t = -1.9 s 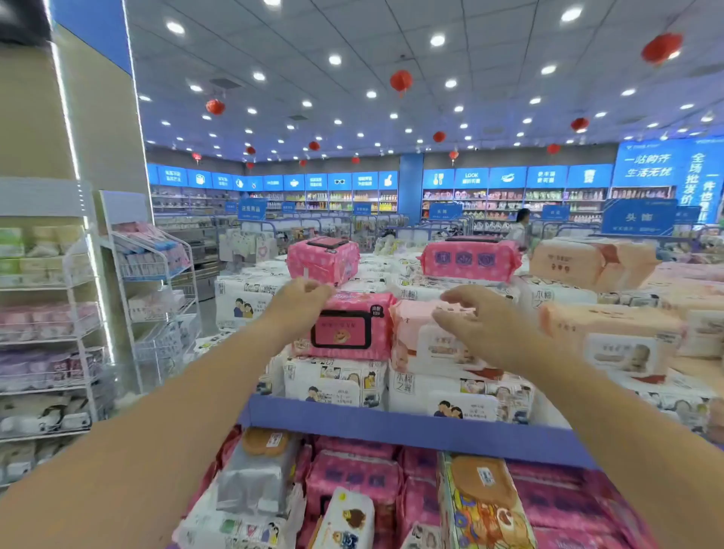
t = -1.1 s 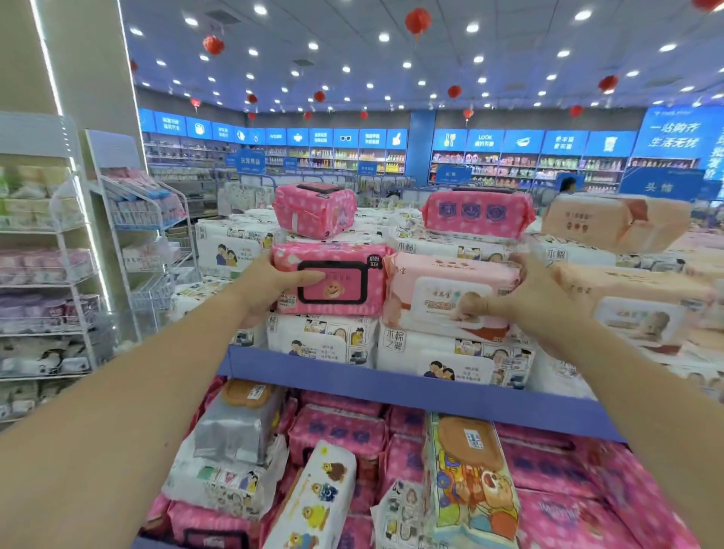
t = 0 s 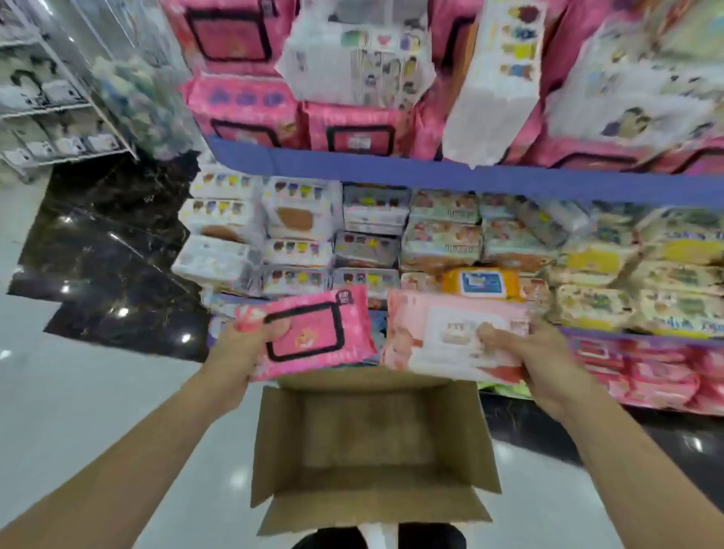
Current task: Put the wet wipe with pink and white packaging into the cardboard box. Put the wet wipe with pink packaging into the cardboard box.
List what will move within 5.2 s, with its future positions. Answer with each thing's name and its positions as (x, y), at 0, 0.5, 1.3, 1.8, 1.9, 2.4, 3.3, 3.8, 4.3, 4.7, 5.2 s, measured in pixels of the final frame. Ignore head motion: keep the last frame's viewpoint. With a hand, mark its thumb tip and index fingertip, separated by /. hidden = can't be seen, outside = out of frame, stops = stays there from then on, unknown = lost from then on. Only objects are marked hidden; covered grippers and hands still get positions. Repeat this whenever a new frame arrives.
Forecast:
hot pink wipes pack with black-rimmed lid: (308, 332) (330, 441) (340, 415) (330, 411) (330, 411) (325, 405) stops
pale pink and white wipes pack: (456, 336) (409, 431) (393, 416) (385, 412) (384, 412) (369, 406) stops
left hand: (300, 338)/(294, 326) (329, 433)/(322, 431) (341, 412)/(335, 412) (329, 412)/(311, 423) (328, 412)/(324, 427) (325, 410)/(323, 415) (340, 403)/(335, 414) (326, 288)/(327, 291) outside unknown
right hand: (472, 343)/(476, 327) (416, 426)/(420, 422) (395, 412)/(397, 408) (390, 407)/(395, 411) (387, 405)/(391, 414) (381, 402)/(385, 406) (394, 412)/(389, 418) (427, 340)/(429, 327) outside unknown

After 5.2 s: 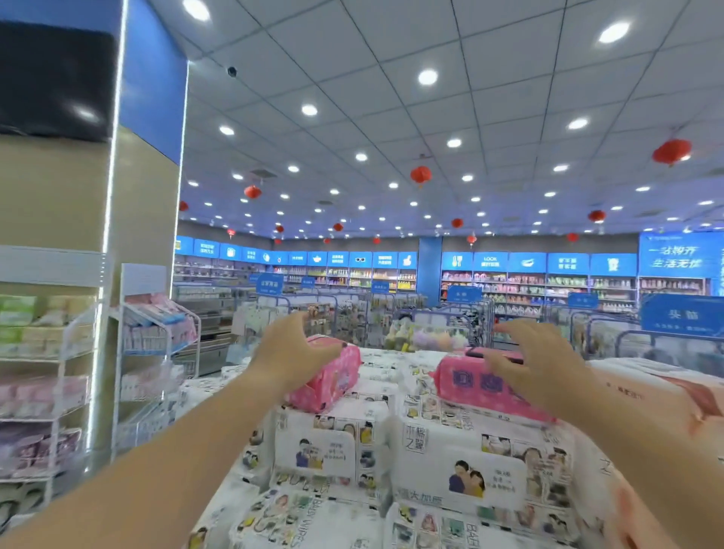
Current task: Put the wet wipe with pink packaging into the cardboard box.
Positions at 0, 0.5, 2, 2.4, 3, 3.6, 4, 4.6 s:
left hand: (345, 352)/(308, 326) (339, 378)/(311, 364) unknown
right hand: (482, 359)/(495, 328) (481, 407)/(500, 371) unknown

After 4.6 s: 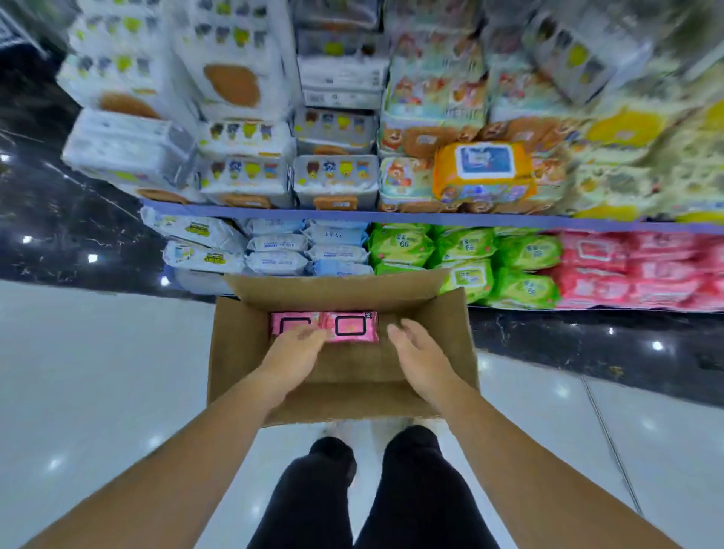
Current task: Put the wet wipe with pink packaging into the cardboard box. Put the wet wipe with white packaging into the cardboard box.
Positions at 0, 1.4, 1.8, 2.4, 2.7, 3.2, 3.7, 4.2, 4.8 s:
peach and white wipes pack: hidden hidden hidden hidden hidden (252, 229) (284, 352) (299, 357) (302, 359)
peach and white wipes pack: hidden hidden hidden hidden hidden (563, 83) (374, 338) (356, 357) (359, 361)

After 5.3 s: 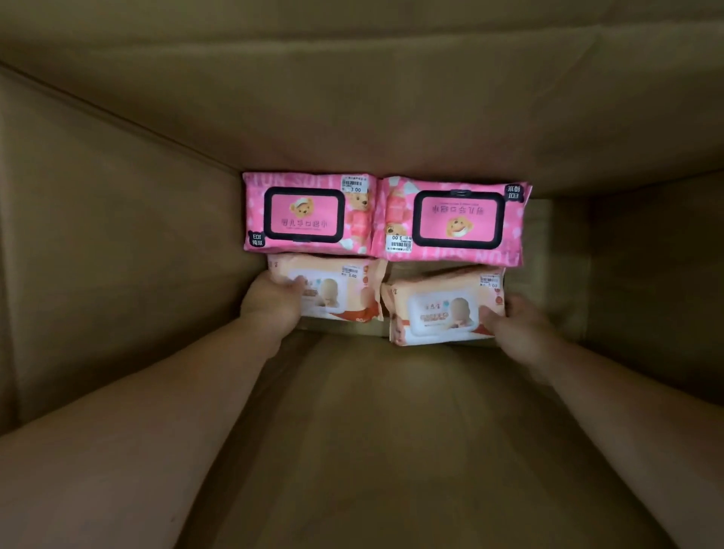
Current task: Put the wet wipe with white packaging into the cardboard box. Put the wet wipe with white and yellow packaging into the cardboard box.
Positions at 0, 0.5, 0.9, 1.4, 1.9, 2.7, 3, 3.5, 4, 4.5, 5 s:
peach and white wipes pack: (326, 288) (317, 285) (310, 287) stops
peach and white wipes pack: (445, 307) (425, 303) (426, 313) stops
left hand: (302, 275)/(291, 277) (330, 288)/(298, 293) (358, 287)/(361, 307) unknown
right hand: (479, 309)/(478, 307) (457, 302)/(451, 307) (485, 299)/(478, 293) unknown

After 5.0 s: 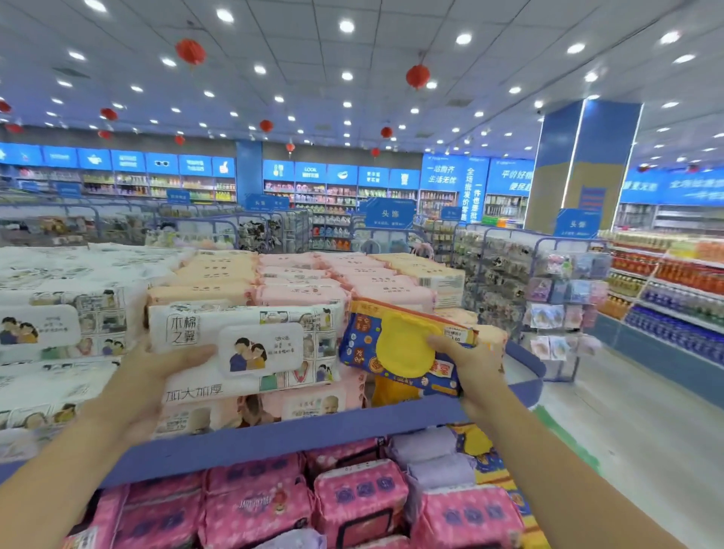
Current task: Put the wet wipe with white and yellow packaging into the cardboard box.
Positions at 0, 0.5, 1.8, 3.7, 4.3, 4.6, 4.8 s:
white wipes pack with family picture: (249, 351) (125, 522) hidden hidden hidden outside outside
blue wipes pack with yellow lid: (405, 348) (376, 470) hidden hidden hidden hidden hidden
left hand: (222, 356)/(218, 330) outside/(30, 545) unknown
right hand: (421, 337)/(441, 327) (406, 475)/(404, 465) unknown

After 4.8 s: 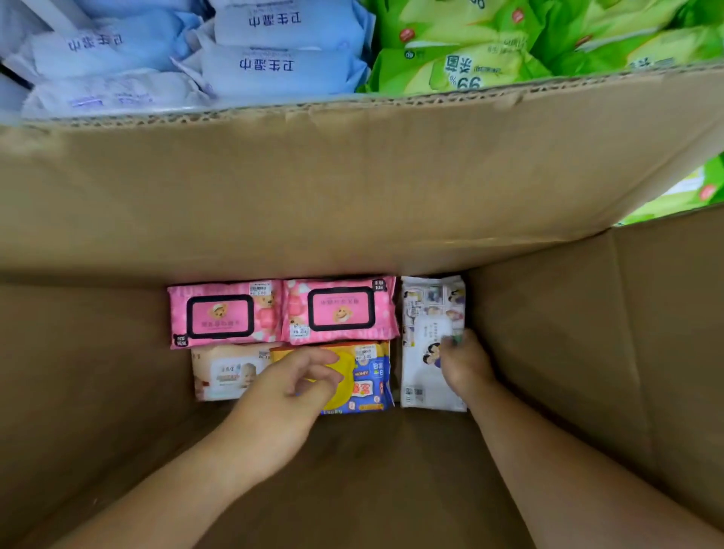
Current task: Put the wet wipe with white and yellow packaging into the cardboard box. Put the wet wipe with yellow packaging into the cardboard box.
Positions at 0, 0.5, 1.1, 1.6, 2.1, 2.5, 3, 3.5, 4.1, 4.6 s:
left hand: (337, 381)/(343, 366) (317, 372)/(324, 384) unknown
right hand: (446, 339)/(449, 338) (465, 394)/(449, 412) unknown

